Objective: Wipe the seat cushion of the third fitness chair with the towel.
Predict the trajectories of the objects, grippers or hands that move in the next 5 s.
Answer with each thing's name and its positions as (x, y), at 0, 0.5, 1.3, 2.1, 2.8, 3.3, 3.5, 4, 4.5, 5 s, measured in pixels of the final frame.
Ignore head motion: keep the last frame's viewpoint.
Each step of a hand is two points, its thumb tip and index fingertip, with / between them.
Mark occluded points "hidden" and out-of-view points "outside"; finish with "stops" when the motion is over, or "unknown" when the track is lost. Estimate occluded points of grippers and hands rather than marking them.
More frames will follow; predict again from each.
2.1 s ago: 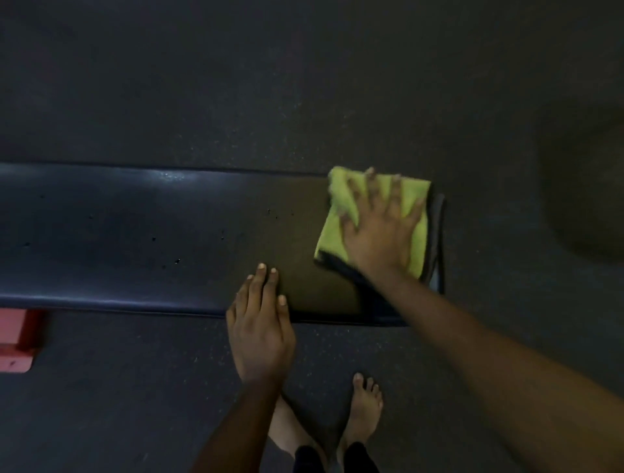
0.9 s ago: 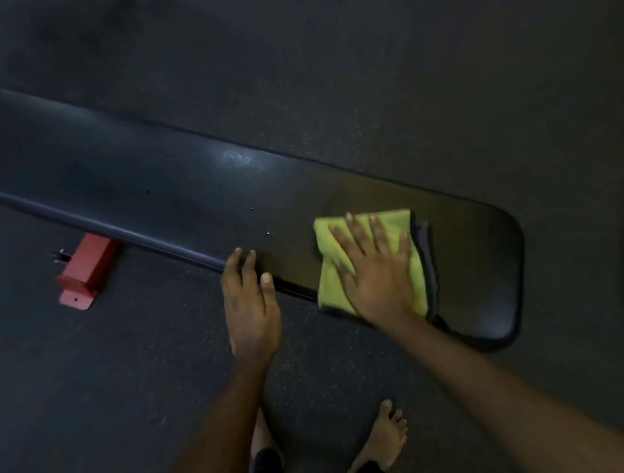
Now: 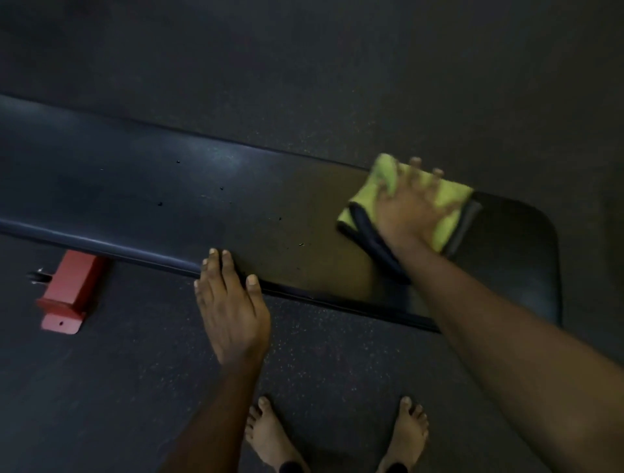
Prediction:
yellow-green towel with dark gray backing: (408, 213) (522, 260) (436, 287) (345, 195) (273, 254) (243, 241) (263, 166) (278, 228) (205, 209) (160, 208)
left hand: (246, 277)/(223, 256) (382, 296)/(374, 266) (365, 297)/(351, 269) (201, 277)/(187, 258) (138, 255)/(123, 241) (131, 261)/(122, 244) (135, 261)/(126, 245) (132, 256)/(130, 245) (66, 243)/(65, 229) (50, 242)/(64, 229)
right hand: (384, 184)/(400, 164) (522, 239)/(540, 221) (397, 276)/(404, 239) (302, 176)/(314, 151) (228, 263)/(222, 223) (196, 246)/(197, 207) (216, 154)/(232, 129) (233, 204)/(261, 175) (155, 205)/(161, 169) (105, 211)/(106, 174)

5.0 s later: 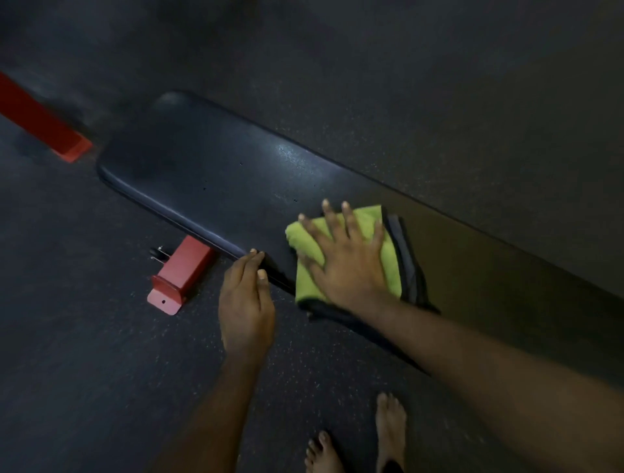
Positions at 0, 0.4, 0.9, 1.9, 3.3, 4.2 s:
yellow-green towel with dark gray backing: (353, 259) (324, 265) (325, 198) (212, 193) (196, 111) (184, 149)
left hand: (258, 270)/(259, 254) (221, 244)/(218, 228) (220, 243)/(217, 228) (126, 247)/(123, 232) (139, 200)/(137, 205) (95, 216)/(135, 202)
right hand: (304, 250)/(309, 212) (277, 269)/(281, 226) (286, 188)/(296, 159) (164, 201)/(158, 174) (156, 103)/(158, 84) (169, 178)/(148, 164)

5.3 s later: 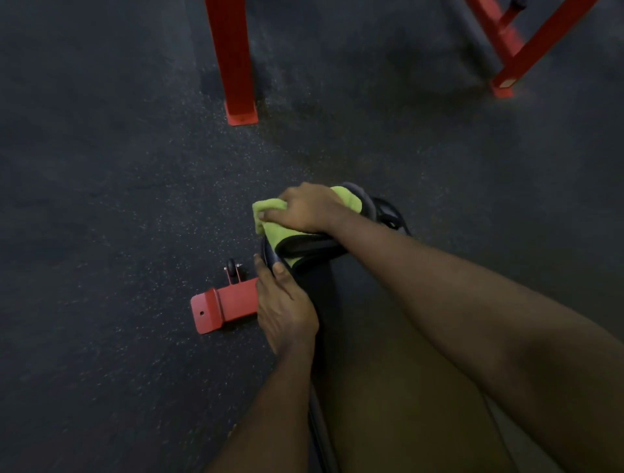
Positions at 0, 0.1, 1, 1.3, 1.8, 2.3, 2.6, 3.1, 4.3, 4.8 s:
yellow-green towel with dark gray backing: (310, 224) (336, 217) (397, 246) (446, 345) (471, 414) outside outside outside outside outside
left hand: (278, 264)/(256, 252) (280, 262)/(256, 253) (283, 262)/(256, 257) (319, 261)/(292, 239) (480, 328)/(439, 324) outside/(493, 458) outside outside outside outside
right hand: (261, 214)/(283, 212) (291, 200)/(316, 203) (390, 198)/(391, 209) (449, 304)/(438, 324) (478, 359)/(463, 356) outside outside outside outside outside

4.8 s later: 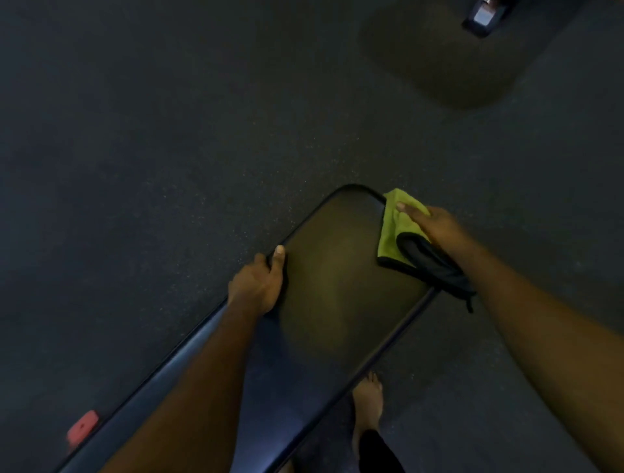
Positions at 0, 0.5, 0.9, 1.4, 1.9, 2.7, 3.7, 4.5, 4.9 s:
yellow-green towel with dark gray backing: (414, 242) (416, 293) (367, 349) (286, 439) outside outside outside outside outside
left hand: (283, 243)/(271, 267) (281, 255)/(267, 266) (255, 283)/(248, 269) (190, 348)/(190, 329) (85, 467)/(93, 431) outside outside outside outside
right hand: (399, 204)/(403, 218) (440, 265)/(440, 262) (398, 326)/(431, 327) (303, 422)/(349, 416) outside outside outside outside outside

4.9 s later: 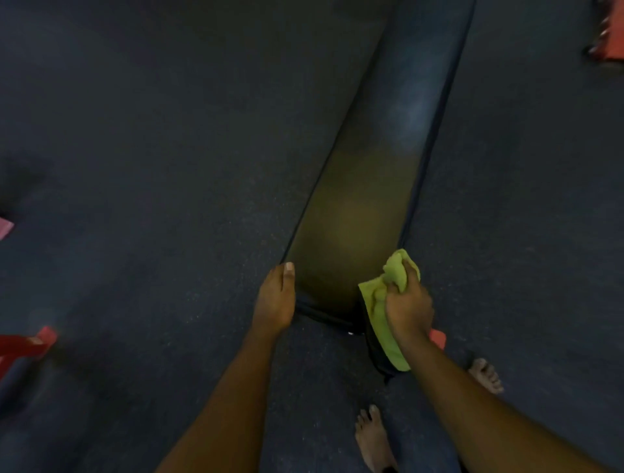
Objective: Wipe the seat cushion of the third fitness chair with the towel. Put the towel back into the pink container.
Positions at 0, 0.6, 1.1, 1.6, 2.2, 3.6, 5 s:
yellow-green towel with dark gray backing: (390, 307) (616, 56) hidden hidden hidden hidden hidden
left hand: (289, 263)/(295, 269) (550, 133)/(495, 81) unknown
right hand: (390, 280)/(404, 257) outside unknown

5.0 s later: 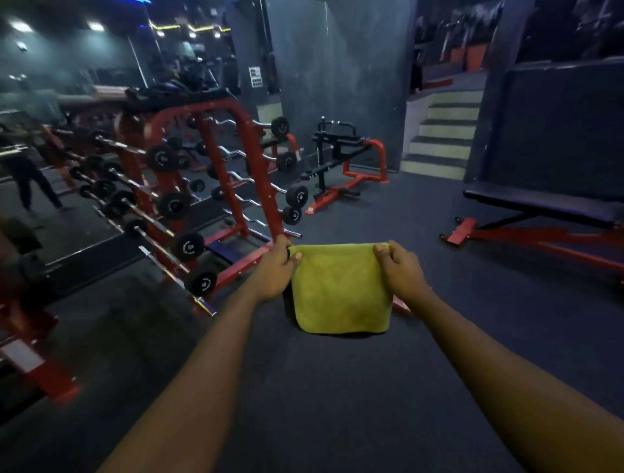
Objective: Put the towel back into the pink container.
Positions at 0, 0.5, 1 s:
yellow-green towel with dark gray backing: (341, 289) (359, 209) (384, 206)
left hand: (299, 253)/(291, 255) (337, 192)/(332, 192) (369, 197)/(368, 195)
right hand: (379, 246)/(381, 264) (383, 191)/(384, 201) (402, 203)/(404, 209)

